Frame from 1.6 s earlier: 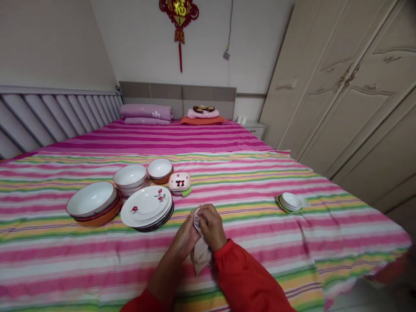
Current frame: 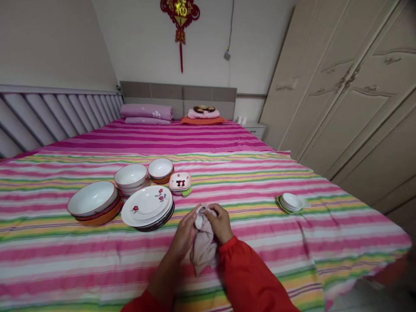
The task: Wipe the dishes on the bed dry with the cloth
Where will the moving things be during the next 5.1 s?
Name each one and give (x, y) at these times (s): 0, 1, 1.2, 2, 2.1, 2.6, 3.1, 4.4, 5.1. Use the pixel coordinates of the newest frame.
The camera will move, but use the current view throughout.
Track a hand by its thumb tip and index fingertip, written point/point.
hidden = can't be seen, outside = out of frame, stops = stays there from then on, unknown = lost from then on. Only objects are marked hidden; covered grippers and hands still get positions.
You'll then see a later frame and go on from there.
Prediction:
left hand: (198, 213)/(202, 205) (199, 214)/(199, 211) (201, 218)/(201, 212) (197, 215)/(197, 208) (196, 215)/(197, 208) (196, 213)/(197, 213) (194, 216)/(197, 212) (196, 213)/(197, 217) (198, 216)/(200, 207)
right hand: (206, 210)/(205, 210) (205, 212)/(201, 210) (208, 211)/(201, 205) (207, 211)/(202, 209) (210, 211)/(203, 206) (203, 210)/(200, 214) (208, 213)/(201, 205) (202, 211)/(200, 218) (208, 209)/(211, 203)

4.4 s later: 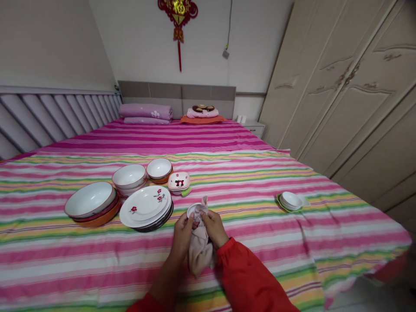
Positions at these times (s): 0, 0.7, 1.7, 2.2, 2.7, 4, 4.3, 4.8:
small white cup: (195, 213) (193, 216) (192, 215) (192, 211) (201, 210) (196, 208) (188, 206) (194, 210)
left hand: (195, 213)/(195, 217) (196, 216)/(199, 207) (190, 209)/(194, 204) (189, 210)/(189, 201) (193, 211)/(193, 208) (192, 212)/(189, 208) (186, 209)/(182, 207) (194, 213)/(190, 211)
right hand: (200, 211)/(198, 219) (206, 209)/(210, 203) (200, 220)/(190, 218) (197, 225)/(192, 222) (209, 205)/(209, 206) (207, 207)/(202, 202) (200, 216)/(193, 205) (202, 214)/(194, 204)

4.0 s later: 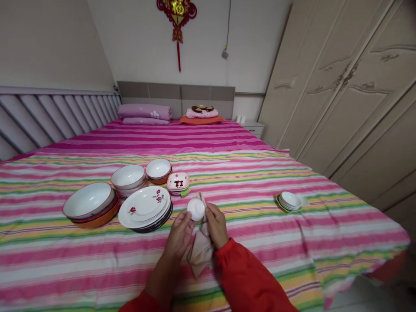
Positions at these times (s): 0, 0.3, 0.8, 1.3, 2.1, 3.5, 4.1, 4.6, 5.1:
pale pink cloth: (201, 244) (198, 251) (198, 251) (199, 250) (199, 248) (201, 247) (200, 251) (196, 258) (195, 254)
left hand: (192, 212)/(189, 209) (186, 210)/(182, 207) (194, 214)/(189, 211) (194, 214)/(191, 211) (192, 213)/(189, 211) (190, 211)/(187, 210) (203, 220)/(203, 217) (196, 216)/(195, 211) (183, 212)/(183, 203)
right hand: (207, 207)/(201, 203) (199, 216)/(193, 205) (202, 214)/(193, 204) (204, 214)/(194, 205) (203, 215)/(193, 210) (206, 213)/(199, 208) (207, 214)/(196, 207) (196, 220)/(186, 211) (199, 219)/(191, 207)

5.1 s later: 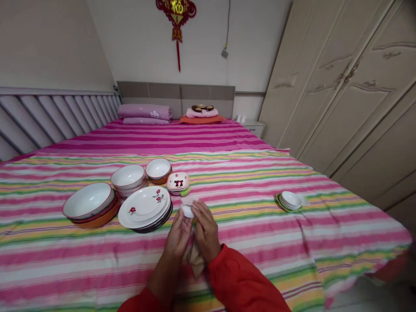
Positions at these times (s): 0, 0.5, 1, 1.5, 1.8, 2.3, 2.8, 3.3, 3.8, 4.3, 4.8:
small white cup: (188, 210) (201, 208) (197, 210) (194, 212) (195, 212) (196, 214) (196, 216) (194, 215) (191, 214) stops
pale pink cloth: (195, 254) (202, 245) (202, 245) (199, 252) (198, 250) (200, 243) stops
left hand: (183, 212)/(183, 202) (195, 213)/(193, 211) (201, 216)/(194, 201) (189, 207)/(197, 205) (192, 211)/(194, 203) (195, 212)/(199, 211) (195, 213)/(199, 212) (199, 219)/(201, 219) (192, 215)/(193, 217) (194, 221)/(198, 218) (193, 216)/(195, 214)
right hand: (199, 218)/(190, 207) (208, 207)/(204, 203) (201, 209)/(201, 205) (197, 218)/(186, 212) (201, 221)/(190, 213) (201, 214)/(194, 206) (203, 209)/(200, 207) (206, 211)/(198, 205) (202, 212)/(198, 213) (206, 212)/(199, 206) (201, 212)/(198, 218)

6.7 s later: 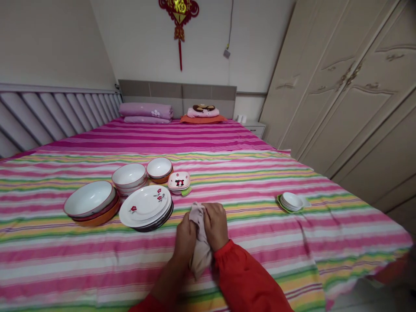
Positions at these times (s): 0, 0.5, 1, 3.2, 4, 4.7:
small white cup: hidden hidden (193, 212) hidden (292, 199) (292, 199)
pale pink cloth: (200, 241) (201, 240) (200, 245) (205, 239) (201, 245) (202, 250)
left hand: (193, 221)/(197, 216) (197, 217)/(200, 216) (192, 214)/(193, 217) (206, 218)/(203, 209) (187, 208)/(190, 212) (188, 205)/(191, 209)
right hand: (206, 210)/(199, 205) (209, 211)/(203, 208) (201, 213)/(197, 219) unknown

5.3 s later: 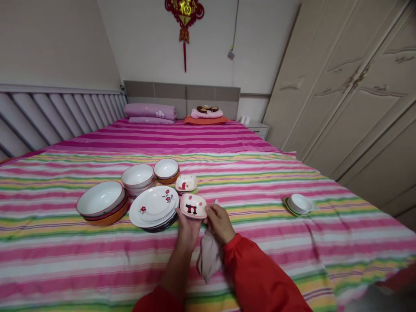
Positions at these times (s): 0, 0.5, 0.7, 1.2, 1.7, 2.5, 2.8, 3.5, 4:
pale pink cloth: (209, 251) (213, 243) (213, 237) (209, 251) (210, 249) (210, 237) (213, 235) (211, 242) (212, 238)
square pink dish with cartoon figures: (193, 206) (194, 209) (204, 212) (205, 214) (204, 213) (204, 214) (209, 215) (197, 212) (202, 216)
left hand: (177, 206)/(190, 196) (181, 205)/(189, 196) (196, 206)/(204, 199) (196, 206)/(204, 201) (196, 206)/(203, 202) (199, 211)/(198, 200) unknown
right hand: (206, 208)/(205, 210) (215, 217)/(217, 209) (216, 210)/(219, 207) (209, 228)/(197, 223) (210, 228)/(200, 218) (214, 216)/(210, 210) (218, 208)/(216, 203) (211, 227)/(205, 229) (206, 222)/(198, 216)

